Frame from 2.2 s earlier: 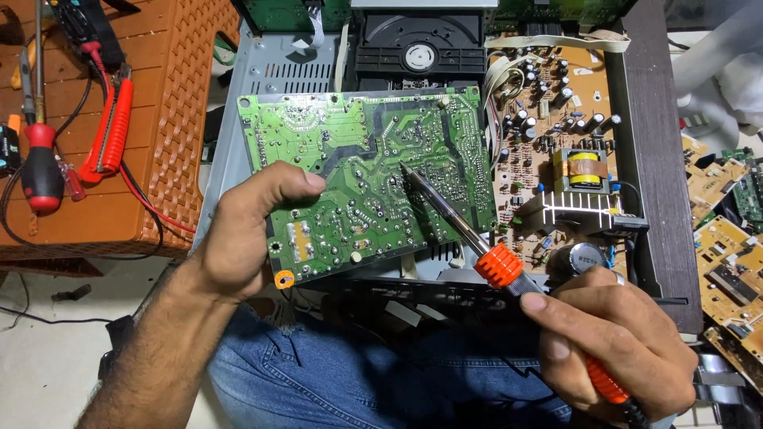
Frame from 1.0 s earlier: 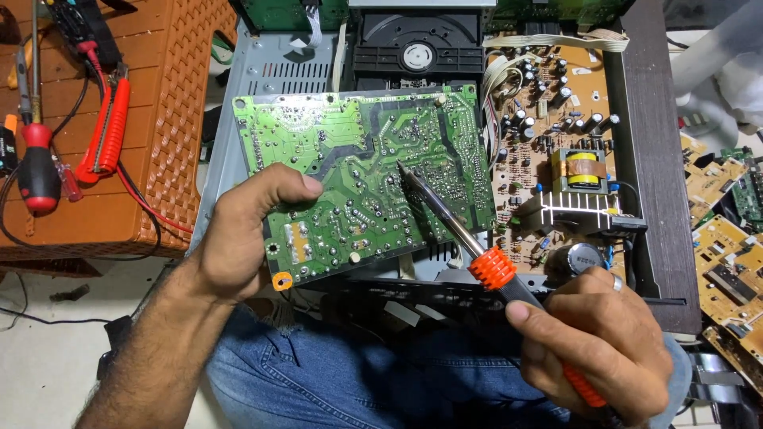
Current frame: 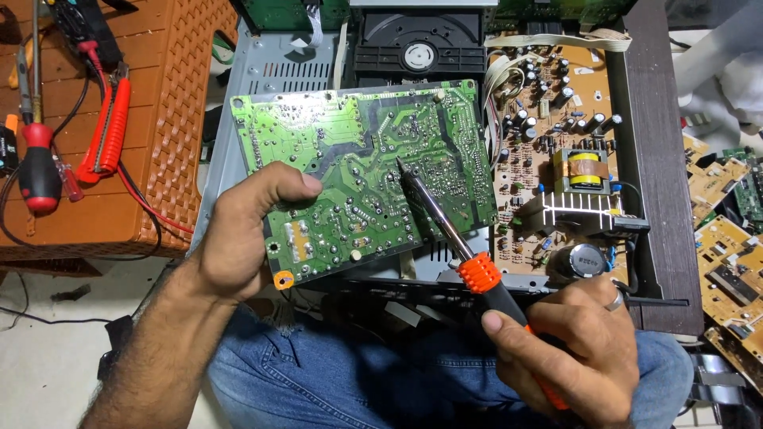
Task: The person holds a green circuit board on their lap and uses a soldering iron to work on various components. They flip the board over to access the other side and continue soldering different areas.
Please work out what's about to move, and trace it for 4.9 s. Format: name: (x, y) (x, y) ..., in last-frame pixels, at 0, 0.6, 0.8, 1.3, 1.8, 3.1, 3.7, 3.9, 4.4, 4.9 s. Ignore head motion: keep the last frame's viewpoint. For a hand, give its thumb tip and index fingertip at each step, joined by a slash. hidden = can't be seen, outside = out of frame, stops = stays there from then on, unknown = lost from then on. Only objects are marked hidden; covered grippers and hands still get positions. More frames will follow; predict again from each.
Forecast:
green and tan circuit board: (365, 180) (379, 196) (378, 195) (384, 198) (374, 190) stops
orange and black soldering iron: (479, 274) (495, 285) (499, 292) (498, 293) (507, 290) (480, 287) (486, 288) (500, 287) (494, 281) (494, 282)
left hand: (309, 183)/(294, 208) (324, 183)/(319, 210) (325, 183)/(320, 213) (325, 190)/(339, 212) (314, 175)/(333, 195) (315, 177)/(318, 199) (316, 172)/(327, 192) (311, 174)/(327, 186) (315, 175)/(326, 189) (318, 174)/(328, 197)
right hand: (508, 328)/(495, 311) (538, 349)/(526, 333) (544, 349)/(532, 338) (533, 353)/(526, 340) (549, 355)/(537, 338) (515, 345)/(504, 331) (528, 356)/(520, 336) (545, 362)/(537, 340) (536, 355)/(527, 329) (538, 358)/(527, 331)

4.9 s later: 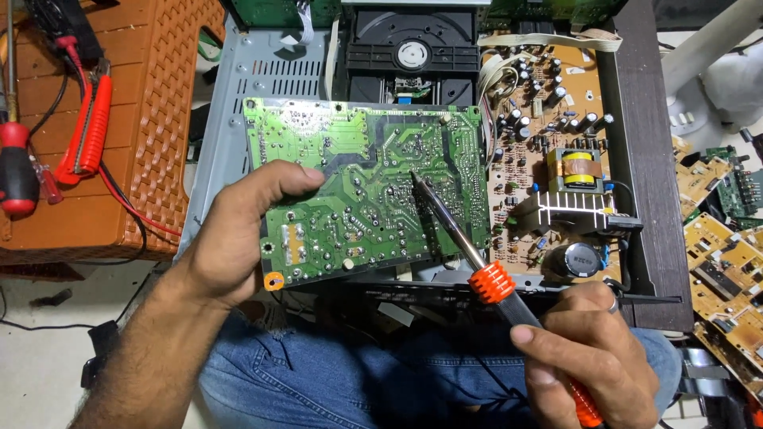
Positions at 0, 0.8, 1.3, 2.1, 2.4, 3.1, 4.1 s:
green and tan circuit board: (370, 189) (372, 191) (374, 193) (372, 195) (359, 183) (321, 178) (368, 195)
orange and black soldering iron: (491, 282) (493, 283) (495, 287) (605, 301) (560, 326) (526, 343) (559, 312)
left hand: (311, 174)/(322, 198) (311, 179)/(309, 200) (313, 177)/(323, 198) (314, 179)/(329, 198) (301, 172)/(316, 195) (269, 191)/(268, 252) (315, 303)/(336, 192)
right hand: (536, 359)/(525, 331) (538, 361)/(523, 330) (542, 362)/(526, 335) (659, 357)/(652, 351) outside/(627, 371) outside/(584, 385) (629, 414)/(616, 354)

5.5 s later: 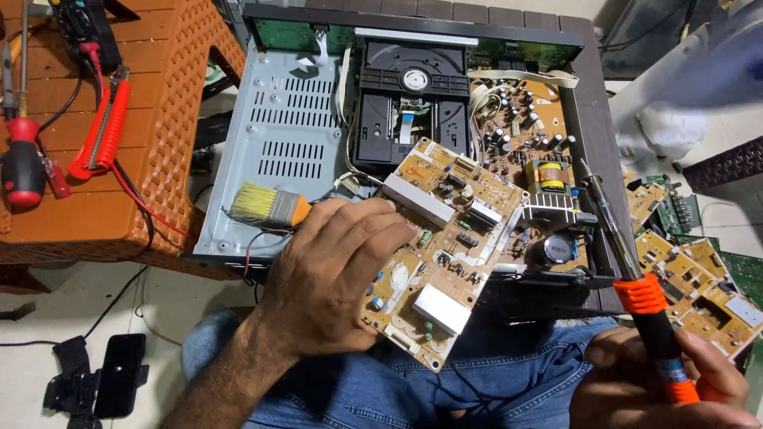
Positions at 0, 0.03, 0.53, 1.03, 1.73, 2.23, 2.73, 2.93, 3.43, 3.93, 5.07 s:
green and tan circuit board: (444, 250) (444, 251) (442, 255) (398, 158) (387, 162) (399, 170) (441, 166) (459, 152) (465, 176) (417, 191) (425, 206)
orange and black soldering iron: (640, 294) (640, 295) (638, 300) (636, 332) (479, 322) (509, 321) (594, 316) (651, 332) (633, 329) (544, 334) (552, 332)
left hand: (379, 306)/(409, 230) (382, 305)/(409, 231) (393, 306)/(412, 238) (345, 199)/(360, 201) (332, 181)/(348, 153) (293, 150)/(327, 138) (402, 221)/(409, 193) (448, 200)/(454, 177) (448, 208)/(444, 172) (356, 244)/(354, 174) (351, 248)/(358, 207)
right hand: (711, 335)/(700, 390) (719, 354)/(694, 374) (718, 367)/(670, 356) (661, 408)/(628, 373) (525, 408)/(519, 366) (557, 391)/(528, 376) (657, 411)/(630, 375) outside/(704, 384) (708, 419)/(649, 388) outside/(608, 378) (656, 411)/(623, 367)

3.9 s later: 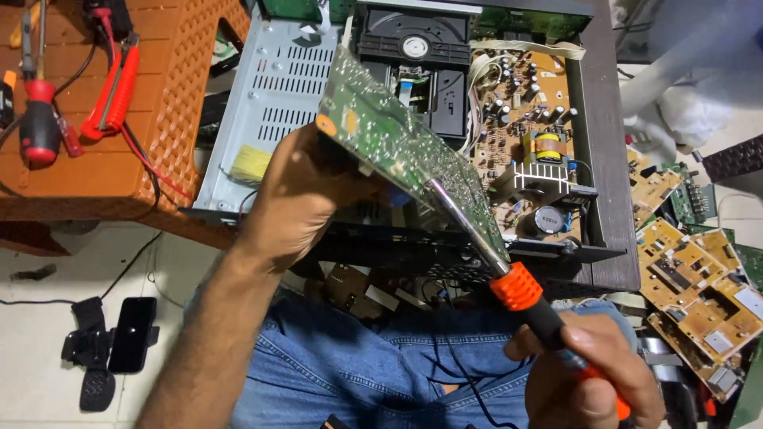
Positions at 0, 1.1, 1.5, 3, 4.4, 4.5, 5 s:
green and tan circuit board: (405, 153) (412, 166) stops
orange and black soldering iron: (516, 287) (528, 290) (529, 313) (529, 311) (524, 314) (524, 313) (521, 304)
left hand: (345, 204)/(344, 133) (336, 202)/(347, 166) (360, 197)/(347, 200) (379, 197)/(374, 159) (374, 199)/(377, 169) (374, 200)/(375, 176) (375, 216)/(366, 197)
right hand: (601, 387)/(576, 330) (622, 364)/(594, 323) (593, 354)/(569, 382) (586, 331)/(534, 371) (581, 334)/(535, 371) (581, 334)/(537, 372) (578, 320)/(533, 366)

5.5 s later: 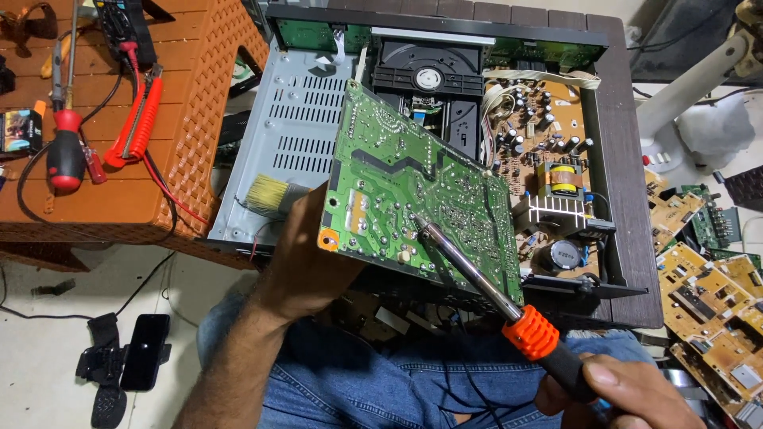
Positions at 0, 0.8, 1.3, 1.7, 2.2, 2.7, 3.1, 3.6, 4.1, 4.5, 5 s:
orange and black soldering iron: (531, 332) (533, 332) (527, 325) (527, 322) (532, 323) (550, 326) (535, 324) (547, 323) stops
left hand: (381, 248)/(379, 218) (382, 254)/(370, 197) (375, 263)/(376, 240) (369, 267)/(380, 245) (365, 266)/(372, 243) (373, 257)/(383, 236) (376, 249)/(384, 241) (379, 256)/(381, 230) (372, 251)/(381, 238) (385, 245)/(387, 225) (375, 252)/(383, 232)
right hand: (600, 377)/(551, 392) (594, 360)/(551, 390) (623, 412)/(590, 352) (623, 396)/(585, 349) (629, 400)/(592, 346) (641, 390)/(590, 358) (638, 402)/(597, 349) (653, 396)/(611, 343) (662, 394)/(613, 338) (662, 393)/(608, 339) (646, 381)/(600, 368)

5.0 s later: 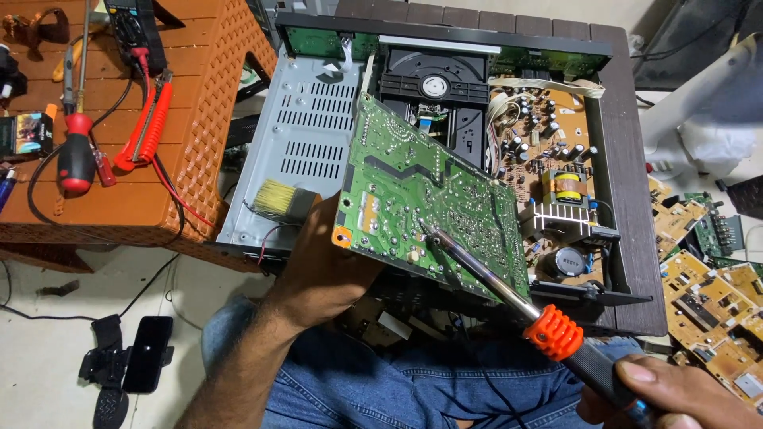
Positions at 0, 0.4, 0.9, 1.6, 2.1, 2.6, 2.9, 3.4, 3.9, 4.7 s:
orange and black soldering iron: (553, 334) (554, 329) (552, 324) (555, 327) (556, 325) (577, 313) (556, 325) (559, 325) (556, 323) (553, 331)
left hand: (384, 257)/(392, 238) (375, 265)/(384, 243) (377, 265)/(387, 250) (382, 251)/(391, 251) (391, 248)/(401, 241) (380, 256)/(390, 253) (378, 257)/(388, 256) (379, 258)/(388, 245) (384, 251)/(393, 246) (388, 251)/(397, 245)
right hand: (653, 388)/(606, 374) (673, 405)/(622, 356) (660, 387)/(620, 347) (676, 406)/(621, 350) (673, 398)/(625, 348) (697, 394)/(647, 341) (677, 397)/(619, 345) (676, 394)/(620, 343) (675, 385)/(613, 341) (615, 354)/(582, 394)

